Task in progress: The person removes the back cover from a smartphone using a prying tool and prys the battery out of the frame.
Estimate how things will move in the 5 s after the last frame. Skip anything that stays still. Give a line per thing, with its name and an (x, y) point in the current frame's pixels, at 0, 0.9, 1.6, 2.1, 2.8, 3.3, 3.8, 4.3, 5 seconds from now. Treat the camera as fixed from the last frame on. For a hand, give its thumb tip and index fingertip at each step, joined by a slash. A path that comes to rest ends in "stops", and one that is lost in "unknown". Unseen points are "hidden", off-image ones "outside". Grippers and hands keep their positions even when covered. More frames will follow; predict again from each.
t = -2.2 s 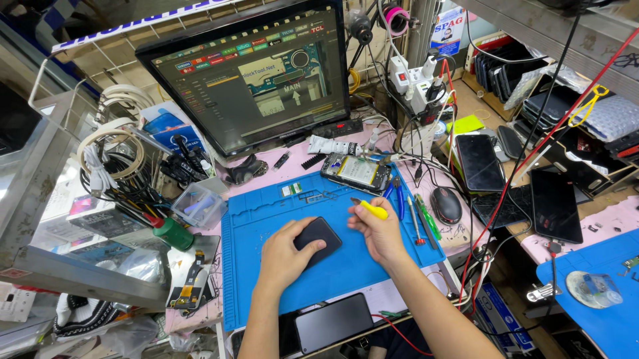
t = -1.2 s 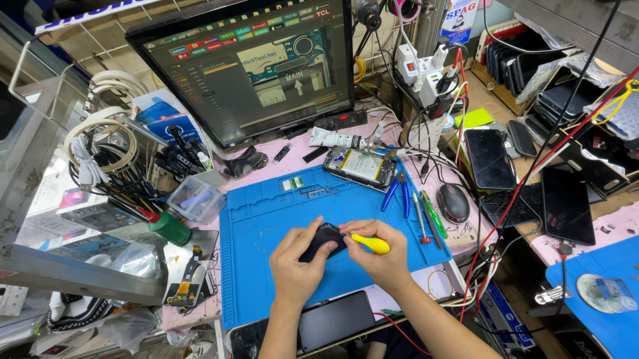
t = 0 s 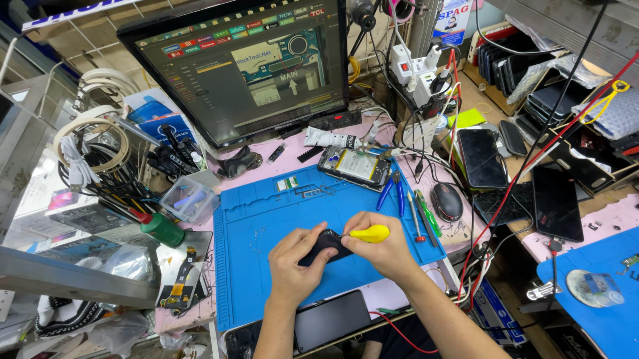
dark grey smartphone: (321, 249) (310, 257) (324, 254) (322, 256) stops
yellow-handled prying knife: (368, 234) (366, 243) (353, 300) (350, 303) (354, 306) stops
left hand: (337, 251)/(325, 223) (334, 257)/(339, 237) (330, 230)/(314, 209) (334, 237)/(317, 215) (341, 253)/(326, 220) (341, 255)/(328, 223) (339, 306)/(328, 261) (336, 300)/(326, 268) (333, 299)/(324, 268)
right hand: (345, 241)/(356, 240) (360, 254)/(360, 253) (356, 293)/(346, 299) (345, 303)/(344, 313) (350, 303)/(349, 314) (347, 305)/(343, 315) (349, 300)/(347, 313) (347, 304)/(349, 317) (353, 301)/(346, 312)

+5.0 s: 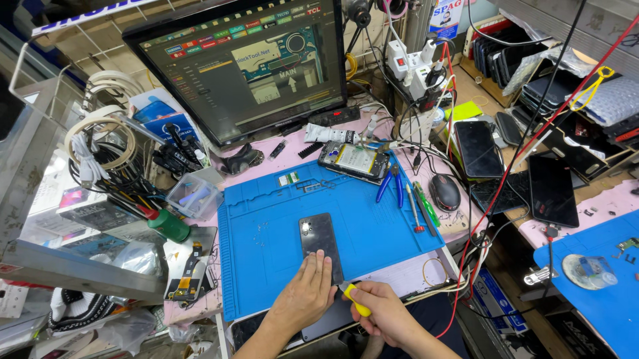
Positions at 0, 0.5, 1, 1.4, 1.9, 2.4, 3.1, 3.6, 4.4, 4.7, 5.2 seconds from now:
dark grey smartphone: (321, 250) (317, 249) (316, 252) (315, 252) (317, 249) (314, 251) (316, 255) (325, 264) (323, 254) stops
yellow-handled prying knife: (354, 296) (350, 294) (352, 300) (350, 297) (346, 290) (344, 291) (357, 292) (371, 285) (379, 268) (372, 279) (365, 281)
left hand: (333, 288)/(324, 258) (328, 287)/(320, 259) (321, 292)/(316, 262) (319, 292)/(315, 263) (320, 291)/(317, 262) (328, 293)/(316, 259) (340, 301)/(333, 261) (326, 308)/(346, 259) (344, 292)/(355, 248) (347, 290)/(356, 249) (352, 282)/(355, 251)
right hand: (353, 289)/(347, 301) (347, 286)/(347, 299) (348, 291)/(344, 302) (347, 289)/(343, 301) (340, 287)/(337, 297) (337, 285)/(337, 297) (352, 283)/(349, 293) (364, 276)/(363, 288) (372, 265)/(367, 275) (365, 276)/(368, 288) (358, 280)/(362, 293)

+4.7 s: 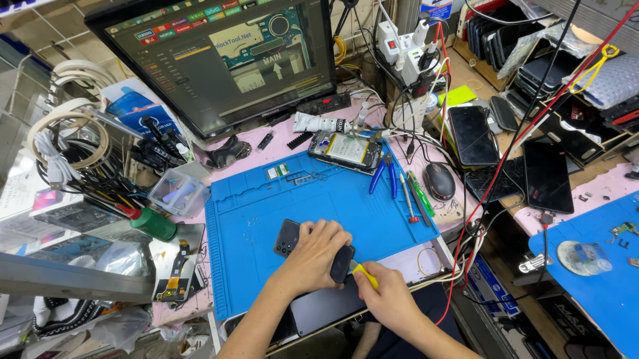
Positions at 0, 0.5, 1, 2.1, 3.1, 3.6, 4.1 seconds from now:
dark grey smartphone: (315, 251) (314, 252) (314, 248) (315, 252) (315, 243) (315, 238) (318, 244)
yellow-handled prying knife: (364, 275) (358, 278) (358, 274) (373, 262) (357, 272) (360, 264) (370, 258)
left hand: (339, 289)/(348, 246) (345, 280)/(347, 249) (347, 284)/(337, 241) (346, 280)/(337, 248) (347, 270)/(340, 234) (350, 267)/(335, 232) (343, 283)/(349, 221)
right hand: (357, 273)/(361, 284) (351, 277)/(355, 290) (350, 271)/(351, 277) (367, 259)/(364, 266) (351, 273)/(359, 278) (353, 264)/(360, 266) (358, 258)/(362, 264)

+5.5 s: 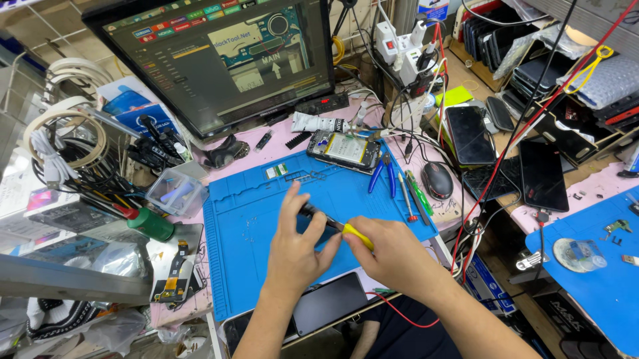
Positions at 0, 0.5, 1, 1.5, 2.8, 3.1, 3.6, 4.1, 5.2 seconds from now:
dark grey smartphone: (316, 225) (288, 217) (286, 218) (292, 221) (294, 229) (310, 236) (326, 241) (319, 234) (310, 224)
yellow-handled prying knife: (355, 235) (335, 235) (315, 225) (310, 223) (325, 255) (340, 257) (344, 253) (354, 258) (335, 240)
left hand: (340, 233)/(324, 214) (307, 221)/(291, 213) (301, 222)/(291, 217) (306, 231)/(290, 220) (307, 245)/(299, 240) (321, 250)/(313, 244) (332, 256)/(328, 248) (328, 250)/(320, 242) (302, 245)/(307, 243)
right hand: (349, 239)/(351, 233) (328, 239)/(327, 229) (313, 229)/(314, 221) (313, 230)/(319, 227) (319, 259)/(320, 252) (334, 261)/(348, 263) (343, 259)/(361, 264) (350, 262)/(360, 263) (332, 246)/(336, 240)

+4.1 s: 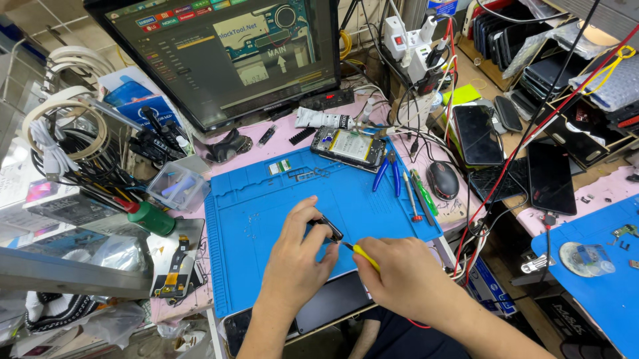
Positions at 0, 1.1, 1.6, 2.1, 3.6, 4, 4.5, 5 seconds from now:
dark grey smartphone: (327, 229) (318, 219) (309, 216) (317, 215) (330, 210) (324, 200) (333, 209) (360, 226)
yellow-handled prying knife: (364, 256) (344, 237) (369, 232) (375, 242) (375, 242) (375, 242) (375, 242) hidden
left hand: (336, 247)/(329, 238) (309, 240)/(315, 239) (299, 231)/(304, 227) (319, 237)/(319, 226) (317, 236)/(294, 190) (316, 235)/(290, 190) (325, 240)/(289, 187) (355, 276)/(322, 236)
right hand: (358, 260)/(368, 261) (339, 242)/(344, 236) (359, 231)/(360, 224) (331, 249)/(315, 172) (330, 242)/(319, 192) (328, 240)/(317, 193) (337, 243)/(327, 187) (361, 262)/(350, 193)

